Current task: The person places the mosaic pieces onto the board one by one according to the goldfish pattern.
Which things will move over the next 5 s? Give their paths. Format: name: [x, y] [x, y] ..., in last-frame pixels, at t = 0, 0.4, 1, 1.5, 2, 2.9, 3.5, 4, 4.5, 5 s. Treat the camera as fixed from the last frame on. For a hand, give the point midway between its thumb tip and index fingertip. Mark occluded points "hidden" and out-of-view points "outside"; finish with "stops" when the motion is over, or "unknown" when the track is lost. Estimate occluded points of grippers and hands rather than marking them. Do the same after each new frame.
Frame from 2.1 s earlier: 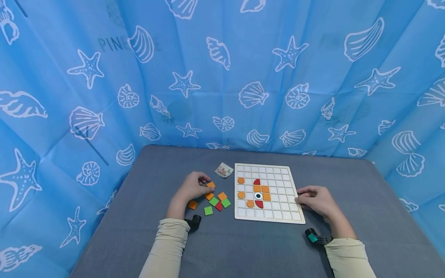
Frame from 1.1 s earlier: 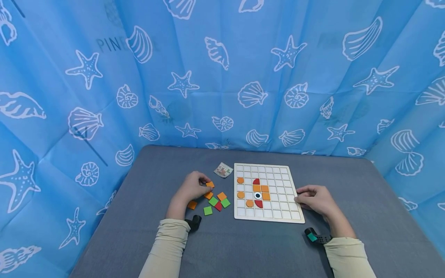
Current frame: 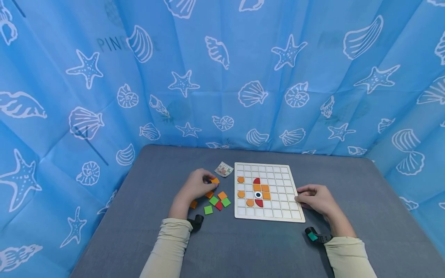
orange square tile: [215, 181] [235, 183] [264, 197] [268, 203] stops
left hand: [222, 182] [242, 185] [270, 199] [274, 204] [273, 204] [268, 201] [230, 185] [201, 186] [196, 197] [196, 203]

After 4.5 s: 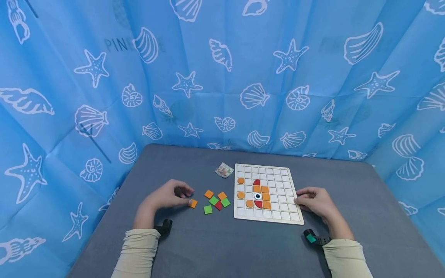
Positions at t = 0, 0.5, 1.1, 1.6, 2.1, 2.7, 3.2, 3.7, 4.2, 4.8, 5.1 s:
orange square tile: [193, 203] [193, 203] [192, 204] [194, 204] [204, 196] [245, 186] [265, 184] [274, 189] stops
left hand: [196, 197] [196, 203] [196, 205] [197, 205] [209, 199] [250, 189] [271, 187] [278, 191] [277, 191] [275, 188] [264, 181]

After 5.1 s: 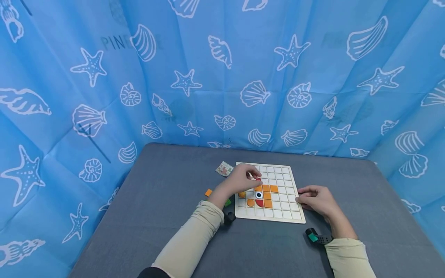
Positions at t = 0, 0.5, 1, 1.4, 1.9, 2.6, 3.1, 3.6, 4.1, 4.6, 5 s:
orange square tile: [209, 192] [209, 192] [209, 192] [209, 192] [209, 193] [209, 194] [209, 194] [209, 194] [209, 192] [210, 189] [215, 186]
left hand: [265, 180] [229, 175] [213, 185] [212, 188] [214, 192] [214, 195] [214, 195] [214, 195] [215, 194] [214, 190] [220, 188]

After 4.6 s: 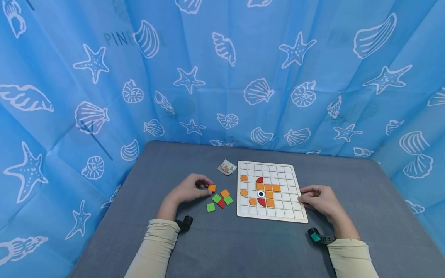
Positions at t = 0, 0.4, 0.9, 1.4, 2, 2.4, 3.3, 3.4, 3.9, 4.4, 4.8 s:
orange square tile: [212, 188] [217, 184] [250, 183] [275, 190] [278, 195] stops
left hand: [216, 189] [222, 186] [254, 185] [279, 191] [281, 196] [282, 196] [269, 187] [262, 184] [235, 177] [233, 186] [231, 189]

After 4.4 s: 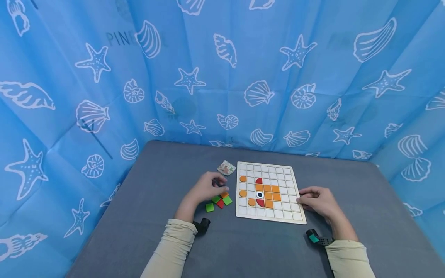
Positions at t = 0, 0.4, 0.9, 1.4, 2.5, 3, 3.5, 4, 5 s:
orange square tile: [225, 195] [225, 194] [224, 192] [224, 191] [223, 190] [227, 186] [252, 187] [274, 198] [278, 204]
left hand: [232, 186] [231, 190] [229, 189] [230, 193] [229, 192] [234, 188] [258, 188] [281, 200] [283, 206]

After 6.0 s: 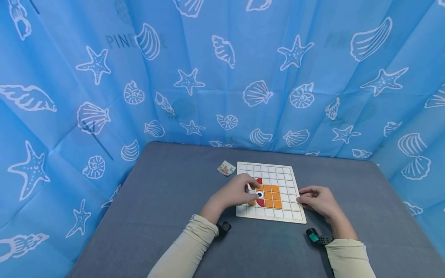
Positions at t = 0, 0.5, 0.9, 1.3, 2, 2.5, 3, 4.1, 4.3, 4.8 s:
red mosaic tile: [221, 204] [221, 204] [221, 204] [221, 203] [221, 203] [221, 202] [222, 203] [232, 194] [242, 193] [275, 197]
left hand: [263, 193] [231, 191] [228, 198] [228, 204] [226, 205] [227, 205] [227, 205] [239, 196] [248, 195] [281, 200]

